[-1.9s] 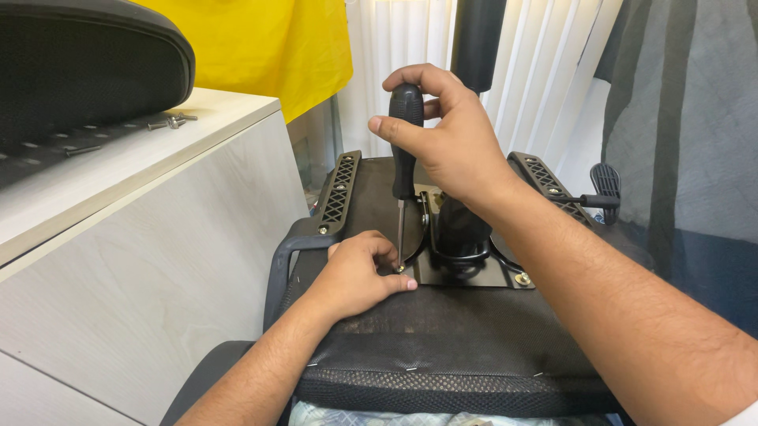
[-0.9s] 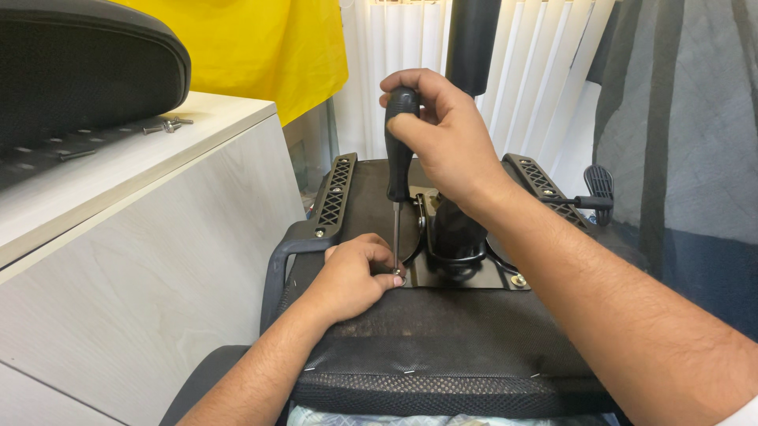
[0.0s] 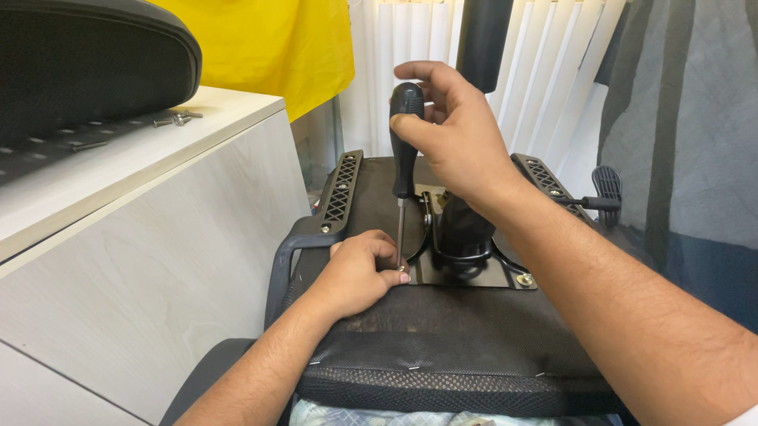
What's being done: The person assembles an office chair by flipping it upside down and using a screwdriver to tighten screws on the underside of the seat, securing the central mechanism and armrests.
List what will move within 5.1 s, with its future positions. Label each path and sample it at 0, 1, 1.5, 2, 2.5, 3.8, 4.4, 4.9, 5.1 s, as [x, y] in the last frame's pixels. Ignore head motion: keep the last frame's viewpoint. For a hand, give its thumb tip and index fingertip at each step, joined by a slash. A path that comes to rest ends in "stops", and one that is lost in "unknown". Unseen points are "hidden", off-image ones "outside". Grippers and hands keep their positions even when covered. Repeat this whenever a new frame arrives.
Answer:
right hand: [392, 121]/[393, 76] [389, 122]/[386, 79] [390, 119]/[387, 74] [391, 125]/[389, 83] [387, 125]/[381, 79] [381, 119]/[387, 92] [382, 120]/[381, 83] [378, 123]/[380, 85] [395, 110]/[384, 79]

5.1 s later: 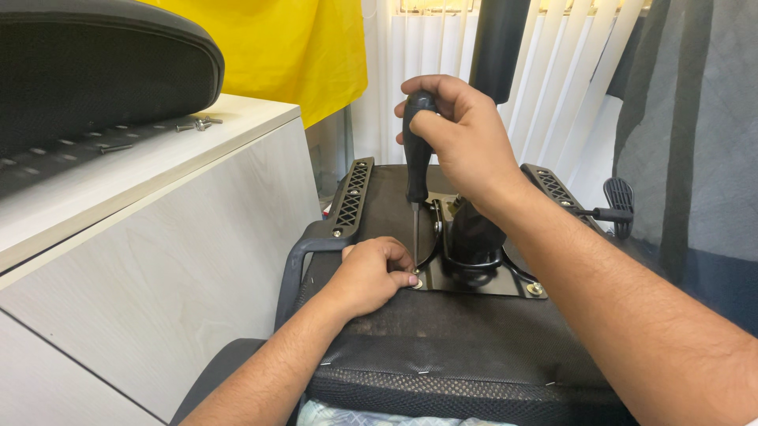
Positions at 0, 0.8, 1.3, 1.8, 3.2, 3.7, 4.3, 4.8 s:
black-handled screwdriver: [417, 180] [416, 180] [424, 177] [419, 178] [427, 176] [425, 177] [430, 171] [504, 228]
right hand: [413, 118]/[402, 89] [404, 132]/[407, 88] [404, 131]/[417, 88] [402, 136]/[409, 94] [423, 119]/[420, 84] [430, 121]/[427, 85] [438, 112]/[435, 69] [417, 182]/[422, 187]

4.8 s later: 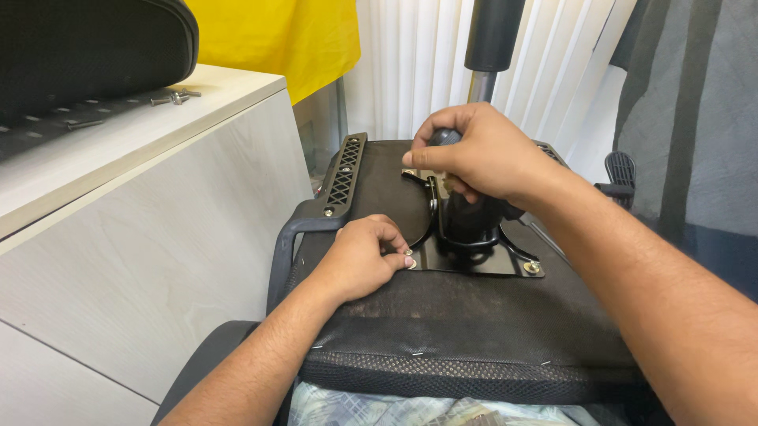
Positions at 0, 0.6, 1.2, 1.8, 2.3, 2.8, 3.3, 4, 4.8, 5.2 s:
black-handled screwdriver: [503, 206] hidden hidden hidden [527, 257] [528, 260] hidden hidden hidden [417, 229]
right hand: [412, 158]/[417, 164] [404, 255]/[412, 249] [407, 258]/[409, 247] [414, 259]/[414, 248] [411, 260]/[413, 250] [412, 259]/[415, 252] [410, 256]/[418, 251] [410, 257]/[413, 249] [410, 260]/[405, 246] [407, 254]/[414, 240]

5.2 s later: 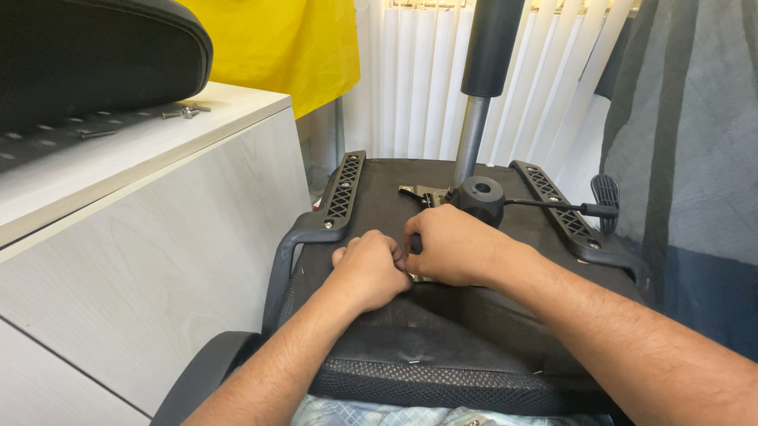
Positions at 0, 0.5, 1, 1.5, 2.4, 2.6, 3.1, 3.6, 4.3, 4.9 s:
black-handled screwdriver: [417, 244] [423, 232] [414, 223] [410, 219] [457, 245] [447, 238] [421, 225] [416, 224] [512, 187] [584, 190]
metal screw with washer: hidden [401, 246] [385, 227] [382, 223] [373, 198] [354, 193] hidden hidden [163, 126] [163, 126]
left hand: [404, 282]/[397, 272] [398, 253]/[396, 243] [374, 224]/[380, 221] [372, 220]/[379, 218] [375, 209]/[375, 198] [346, 190]/[347, 185] [220, 121]/[222, 117] [178, 129]/[173, 126] [306, 151]/[298, 140] [520, 294]/[521, 279]
right hand: [407, 268]/[414, 255] [407, 254]/[414, 243] [397, 240]/[401, 231] [390, 234]/[392, 227] [382, 206]/[387, 201] [361, 197]/[362, 189] [348, 176]/[346, 164] [348, 192]/[348, 177] [502, 114]/[499, 92] [605, 131]/[621, 107]

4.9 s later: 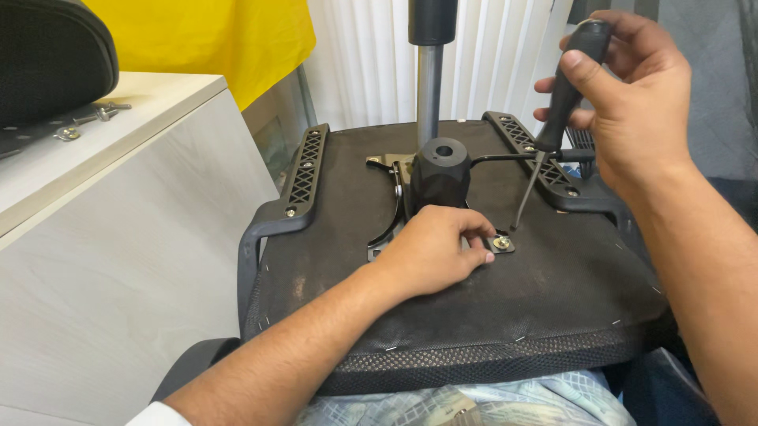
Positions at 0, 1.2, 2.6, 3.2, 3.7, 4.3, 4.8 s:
black-handled screwdriver: [551, 131] [551, 144] [536, 140] [528, 143] [534, 144] [558, 142] [561, 145]
left hand: [493, 256]/[494, 239] [507, 244]/[497, 245] [508, 246]/[498, 237] [506, 245]/[503, 235] stops
right hand: [567, 58]/[584, 26] [595, 72]/[585, 35] [521, 81]/[536, 44] [528, 69]/[529, 40] [548, 71]/[533, 39] [589, 75]/[605, 18] [599, 75]/[616, 17]

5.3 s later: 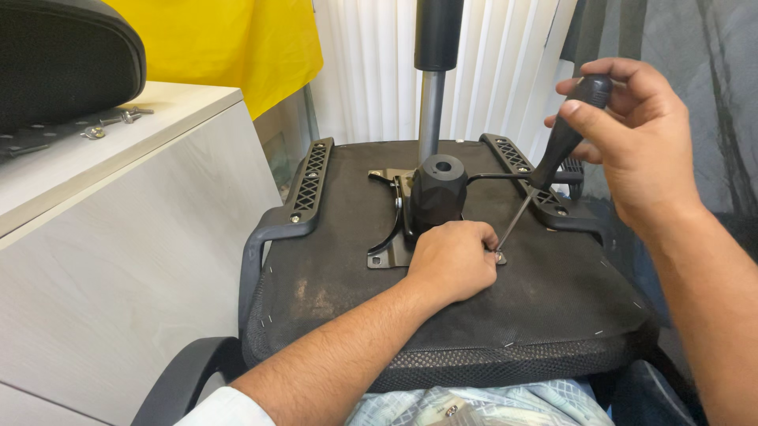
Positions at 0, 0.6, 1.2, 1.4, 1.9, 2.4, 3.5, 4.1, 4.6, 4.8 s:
black-handled screwdriver: [546, 167] [535, 166] [533, 166] [528, 165] [533, 168] [533, 166] [532, 167] [533, 163] [529, 164] [526, 164]
right hand: [571, 110]/[584, 70] [553, 100]/[551, 69] [535, 104]/[545, 73] [545, 103]/[541, 66] [547, 102]/[544, 70] [540, 103]/[542, 75] [537, 102]/[542, 75] [528, 122]/[542, 64] [526, 115]/[534, 74] [543, 115]/[535, 72]

